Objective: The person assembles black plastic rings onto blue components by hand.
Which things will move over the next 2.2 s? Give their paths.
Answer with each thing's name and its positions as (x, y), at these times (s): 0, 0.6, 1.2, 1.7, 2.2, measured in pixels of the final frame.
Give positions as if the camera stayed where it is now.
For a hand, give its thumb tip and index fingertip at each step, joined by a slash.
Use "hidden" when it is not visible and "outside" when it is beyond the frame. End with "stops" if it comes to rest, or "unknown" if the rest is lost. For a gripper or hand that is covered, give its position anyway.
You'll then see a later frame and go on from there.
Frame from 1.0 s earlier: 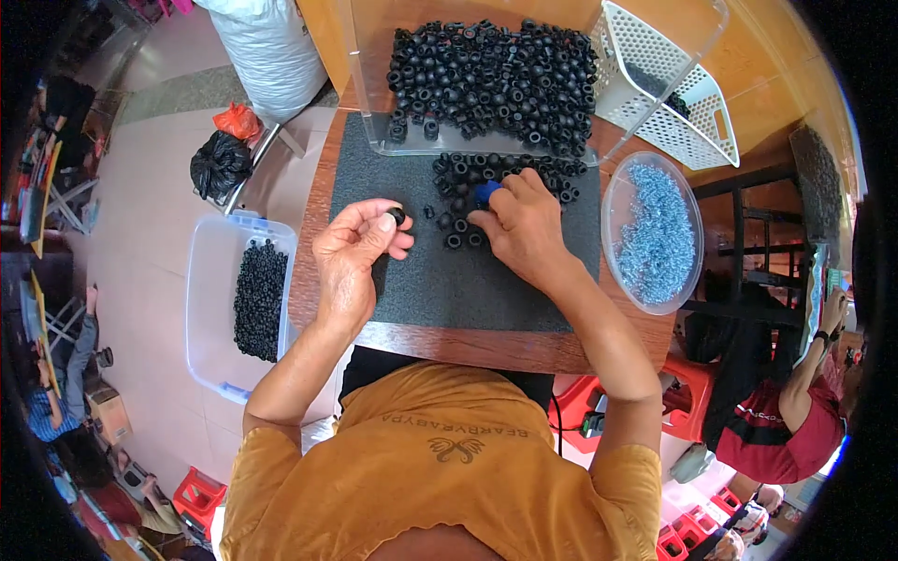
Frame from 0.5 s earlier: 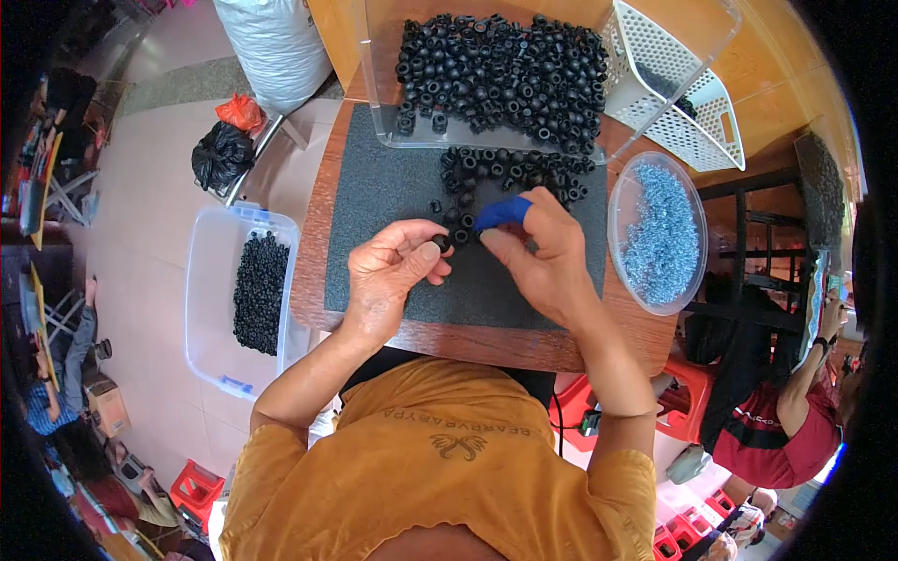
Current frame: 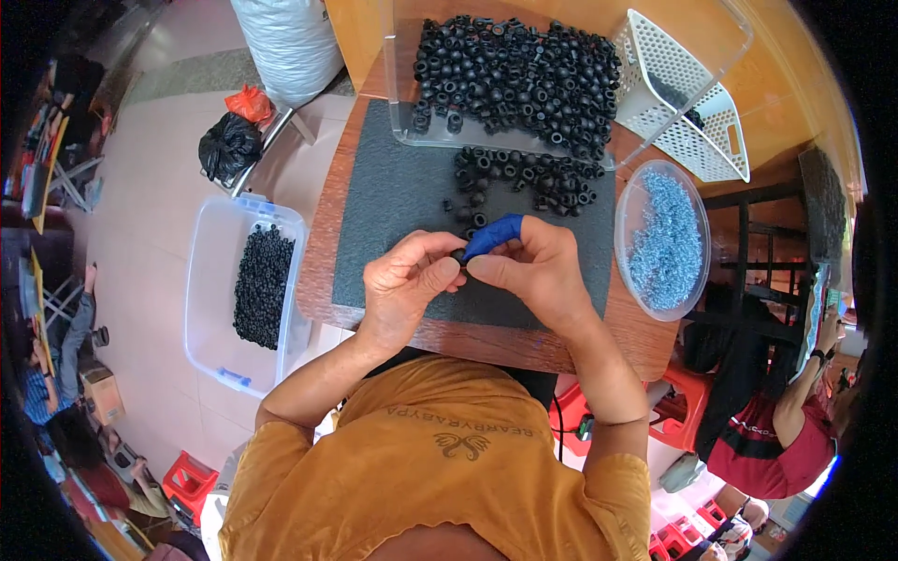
black plastic ring: (459, 258) (451, 263) (447, 253) (444, 244) (501, 261)
right hand: (473, 264)/(478, 255) (461, 246)/(472, 244) (446, 211)/(459, 209) (473, 258)/(487, 234) (505, 286)/(526, 277)

